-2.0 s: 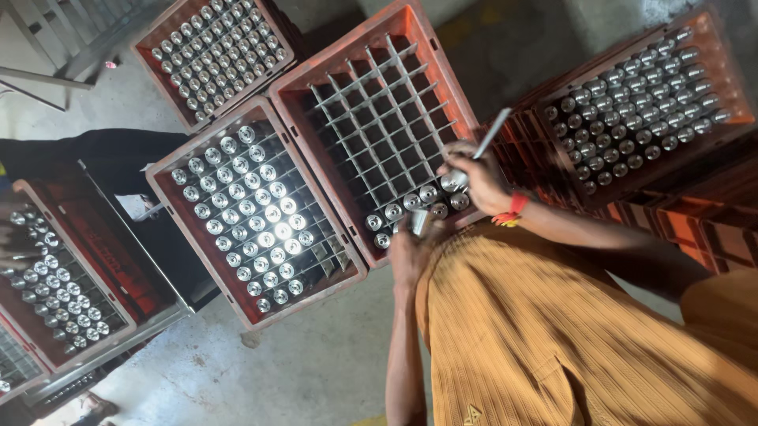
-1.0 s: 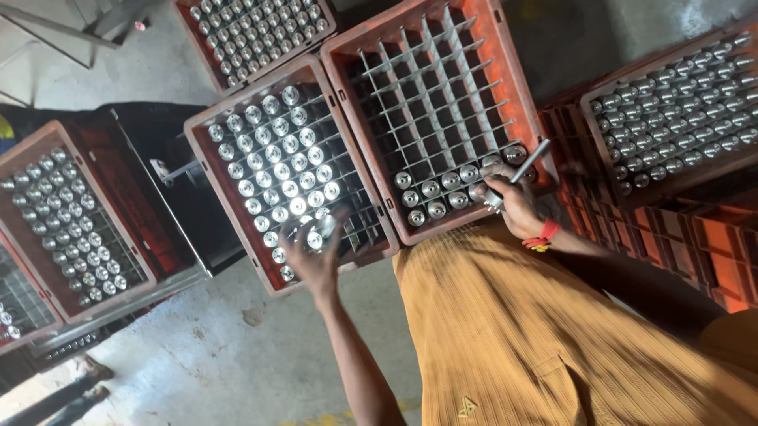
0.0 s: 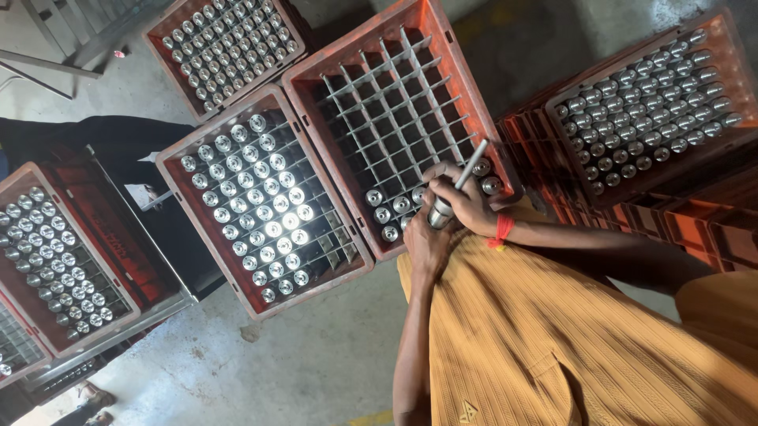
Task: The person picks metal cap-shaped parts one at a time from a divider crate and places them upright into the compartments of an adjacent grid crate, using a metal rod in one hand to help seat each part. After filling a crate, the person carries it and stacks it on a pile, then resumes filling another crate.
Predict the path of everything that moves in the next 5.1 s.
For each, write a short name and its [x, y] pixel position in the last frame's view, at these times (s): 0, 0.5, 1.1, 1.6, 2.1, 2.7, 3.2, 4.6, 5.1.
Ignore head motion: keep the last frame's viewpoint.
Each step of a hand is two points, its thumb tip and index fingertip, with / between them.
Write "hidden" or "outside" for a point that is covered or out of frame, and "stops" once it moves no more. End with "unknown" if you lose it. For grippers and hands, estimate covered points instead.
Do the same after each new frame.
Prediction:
metal rod tool with cylindrical head: [464, 175] [498, 140] [485, 174] [463, 180] [468, 188] [506, 157] [491, 176] [523, 136] [498, 169]
shiny metal cap: [437, 219] [391, 190] stops
shiny metal cap: [300, 237] [300, 237] [290, 240] [364, 224] [448, 222] [411, 178] stops
shiny metal cap: [304, 213] [304, 213] [304, 213] [304, 213] [304, 213] [304, 213] [306, 217] [426, 172] [428, 170]
left hand: [457, 224]/[439, 206] [400, 211]/[393, 183] [320, 236]/[299, 229] [390, 212]/[385, 215] [467, 229]/[458, 210] [394, 226]/[394, 199] [322, 215]/[300, 212] [428, 217]/[421, 183] [307, 217]/[287, 213]
right hand: [432, 183]/[427, 180] [467, 144]/[465, 138] [458, 181]/[457, 176] [434, 189]/[430, 184] [436, 199]/[429, 197] [475, 164]/[473, 156] [461, 184]/[458, 178] [489, 142]/[488, 137] [467, 177]/[466, 171]

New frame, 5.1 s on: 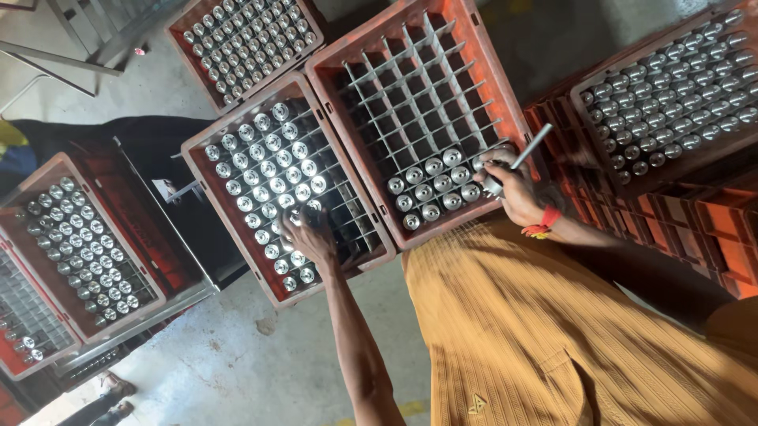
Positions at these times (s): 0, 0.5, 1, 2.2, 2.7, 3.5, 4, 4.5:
metal rod tool with cylindrical head: [520, 159] [487, 170] [494, 165] [525, 163] [479, 160] [577, 100] [551, 152] [515, 173]
shiny metal cap: [307, 213] [368, 211] [473, 204] [473, 146] stops
shiny metal cap: [317, 183] [317, 183] [317, 183] [310, 195] [428, 208] [489, 139] [493, 134] [493, 134]
shiny metal cap: [302, 192] [302, 192] [302, 192] [302, 192] [302, 192] [302, 192] [305, 195] [300, 227]
left hand: [326, 209]/[306, 204] [394, 203]/[389, 212] [493, 208]/[478, 198] [326, 195]/[303, 192] [441, 207]/[434, 198] [481, 166]/[483, 136] [318, 189]/[295, 186] [308, 225]/[287, 214]
right hand: [488, 166]/[486, 161] [457, 182]/[453, 176] [463, 176]/[457, 174] [493, 172]/[491, 165] [448, 173]/[444, 166] [539, 102]/[539, 93] [518, 155]/[517, 149] [485, 181]/[482, 174]

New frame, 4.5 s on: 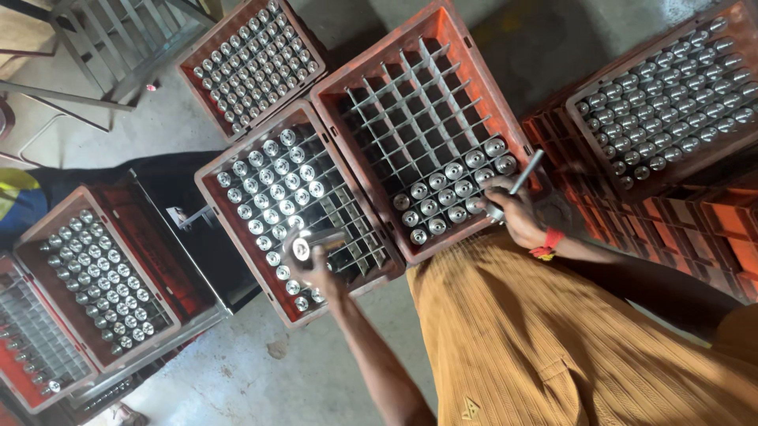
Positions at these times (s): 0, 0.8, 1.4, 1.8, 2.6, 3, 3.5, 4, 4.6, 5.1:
metal rod tool with cylindrical head: [518, 183] [482, 162] [544, 128] [542, 165] [478, 174] [480, 183] [544, 135] [536, 173] [497, 187] [482, 193]
shiny metal cap: [310, 246] [472, 212] [391, 189] stops
shiny metal cap: [316, 188] [316, 188] [316, 188] [315, 190] [441, 222] [472, 220] [409, 177] stops
shiny metal cap: [301, 196] [301, 196] [301, 196] [301, 196] [301, 196] [301, 196] [301, 196] [302, 197] [370, 231] [470, 226]
left hand: [318, 244]/[297, 235] [490, 223]/[481, 209] [400, 209]/[387, 178] [322, 189]/[305, 185] [459, 222]/[449, 216] [495, 224]/[474, 216] [403, 197]/[409, 166] [317, 189]/[295, 186] [360, 210]/[370, 215] [494, 230]/[472, 219]
right hand: [489, 193]/[485, 186] [456, 183]/[449, 182] [510, 133]/[508, 128] [512, 169]/[508, 162] [450, 187]/[445, 182] [454, 200]/[446, 198] [512, 143]/[509, 138] [506, 177]/[503, 172] [468, 199]/[464, 195] [453, 205]/[447, 205]

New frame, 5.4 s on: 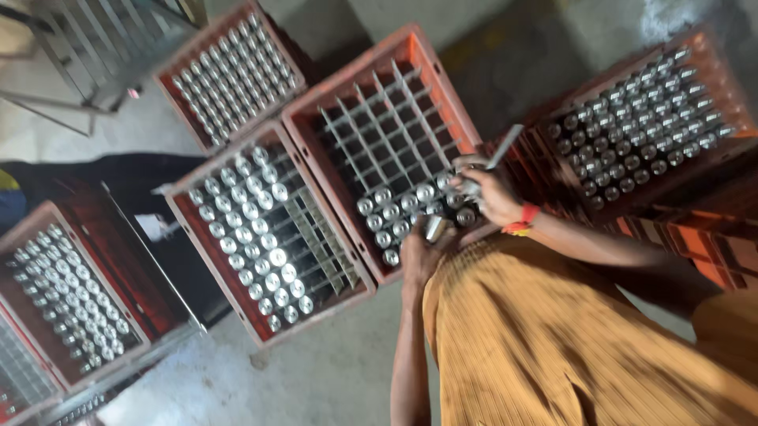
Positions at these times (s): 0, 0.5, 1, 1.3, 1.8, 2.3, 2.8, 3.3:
metal rod tool with cylindrical head: [494, 160] [529, 176] [501, 206] [492, 213] [443, 210] [518, 150] [528, 183] [510, 204]
shiny metal cap: [434, 228] [398, 186] stops
shiny metal cap: [278, 191] [278, 191] [281, 189] [271, 247] [427, 257] [419, 197] [412, 178] [412, 178]
left hand: [452, 232]/[430, 217] [371, 205]/[366, 195] [301, 176]/[272, 179] [281, 256]/[272, 231] [450, 257]/[433, 244] [431, 208]/[409, 189] [354, 210]/[351, 204] [282, 190]/[257, 193]
right hand: [461, 170]/[456, 164] [499, 178]/[496, 173] [474, 210]/[470, 205] [464, 218]/[462, 211] [414, 222]/[409, 218] [482, 153]/[481, 147] [496, 184]/[494, 178] [479, 205]/[477, 199]

